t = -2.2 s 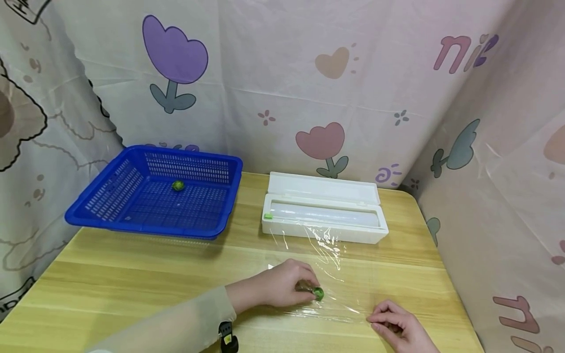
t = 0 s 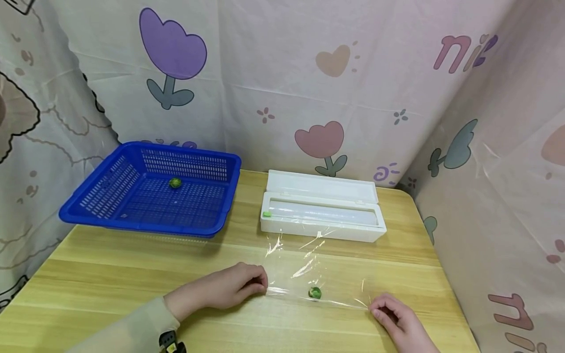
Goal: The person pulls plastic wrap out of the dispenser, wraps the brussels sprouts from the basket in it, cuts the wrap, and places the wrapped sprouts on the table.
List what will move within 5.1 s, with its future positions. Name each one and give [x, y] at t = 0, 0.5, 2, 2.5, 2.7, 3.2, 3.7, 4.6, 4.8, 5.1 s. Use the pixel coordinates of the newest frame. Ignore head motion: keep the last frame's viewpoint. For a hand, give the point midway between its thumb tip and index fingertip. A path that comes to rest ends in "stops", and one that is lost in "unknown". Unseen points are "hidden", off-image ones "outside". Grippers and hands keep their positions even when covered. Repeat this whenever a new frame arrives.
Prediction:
green brussels sprout: [314, 293] [314, 293] [314, 293] [314, 293] [314, 293] [314, 293] [314, 293] [315, 285] [315, 283] [314, 279]
clear plastic wrap sheet: [318, 268] [317, 265] [318, 261] [317, 260] [317, 260] [317, 260] [318, 260] [317, 258] stops
left hand: [257, 294] [259, 285] [260, 280] [259, 283] [259, 283] [259, 277] [280, 276] [309, 290] stops
right hand: [368, 315] [368, 300] [365, 294] [364, 290] [364, 289] [371, 285] [351, 284] [311, 292] [311, 291] [310, 287]

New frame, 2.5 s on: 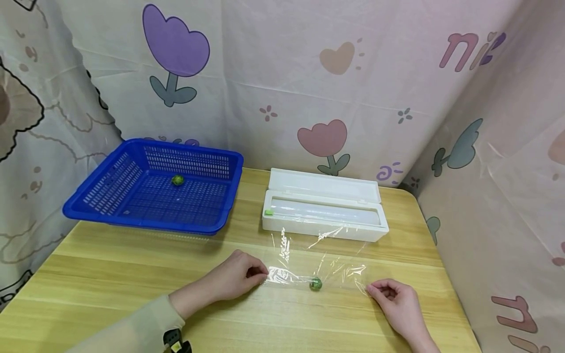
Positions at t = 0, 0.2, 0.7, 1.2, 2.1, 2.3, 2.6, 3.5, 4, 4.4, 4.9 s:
green brussels sprout: [315, 283] [315, 283] [315, 283] [315, 283] [316, 284] [316, 283] [316, 279] [315, 270] [315, 266] [314, 264] [316, 259]
clear plastic wrap sheet: [319, 259] [319, 259] [319, 259] [319, 260] [319, 257] [319, 256] [319, 254] [319, 249] [319, 246] stops
left hand: [260, 281] [260, 281] [260, 276] [281, 275] [310, 289] [311, 289] [311, 287] [312, 278] [312, 272] [312, 271] [311, 266]
right hand: [365, 290] [366, 289] [372, 285] [352, 284] [312, 291] [312, 290] [311, 286] [312, 277] [311, 276] [310, 271] [311, 268]

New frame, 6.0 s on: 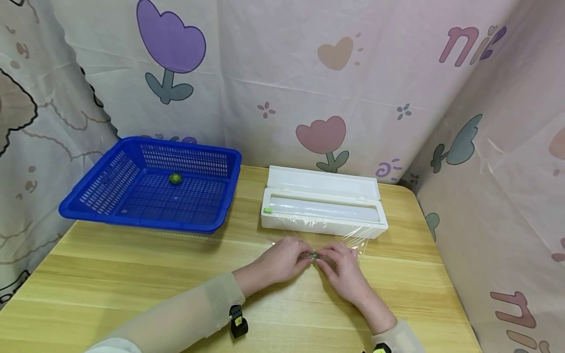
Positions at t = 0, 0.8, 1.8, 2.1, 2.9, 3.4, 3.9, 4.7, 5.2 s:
clear plastic wrap sheet: [319, 241] [318, 242] [316, 242] [316, 242] [315, 242] [314, 242] [289, 255] stops
left hand: [308, 261] [298, 238] [266, 204] stops
right hand: [310, 261] [312, 259] [314, 259] [313, 260] [311, 261] [310, 260] [305, 244] [288, 224] [277, 224]

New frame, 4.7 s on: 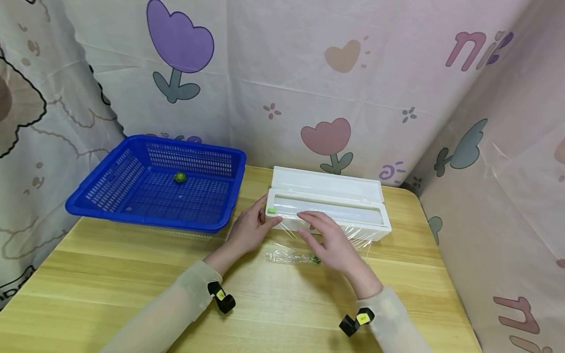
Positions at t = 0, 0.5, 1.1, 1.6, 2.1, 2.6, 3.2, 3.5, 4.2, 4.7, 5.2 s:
right hand: [293, 225] [282, 224] [265, 224] [263, 223] [267, 224] [268, 225] [264, 225] [265, 224] [276, 225] [287, 226] [309, 228]

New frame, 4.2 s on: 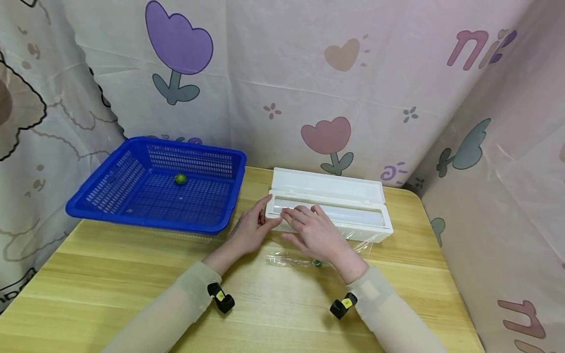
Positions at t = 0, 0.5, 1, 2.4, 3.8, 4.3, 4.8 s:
right hand: [276, 227] [287, 228] [310, 230] [352, 233] [375, 238] [377, 237] [383, 238]

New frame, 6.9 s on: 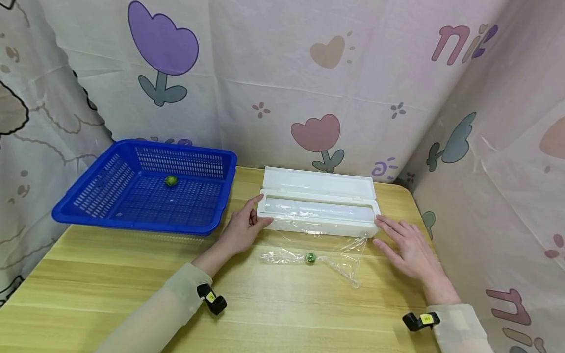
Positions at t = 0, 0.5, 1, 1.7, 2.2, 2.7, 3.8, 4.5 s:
clear plastic wrap sheet: [313, 246] [313, 246] [314, 246] [314, 247] [315, 247] [315, 251] [316, 263] [314, 268]
left hand: [262, 207] [259, 206] [259, 222] [265, 222] [267, 225] [264, 233] [259, 262] [255, 279]
right hand: [373, 233] [380, 228] [373, 232] [365, 231] [370, 232] [374, 246] [377, 279] [367, 293]

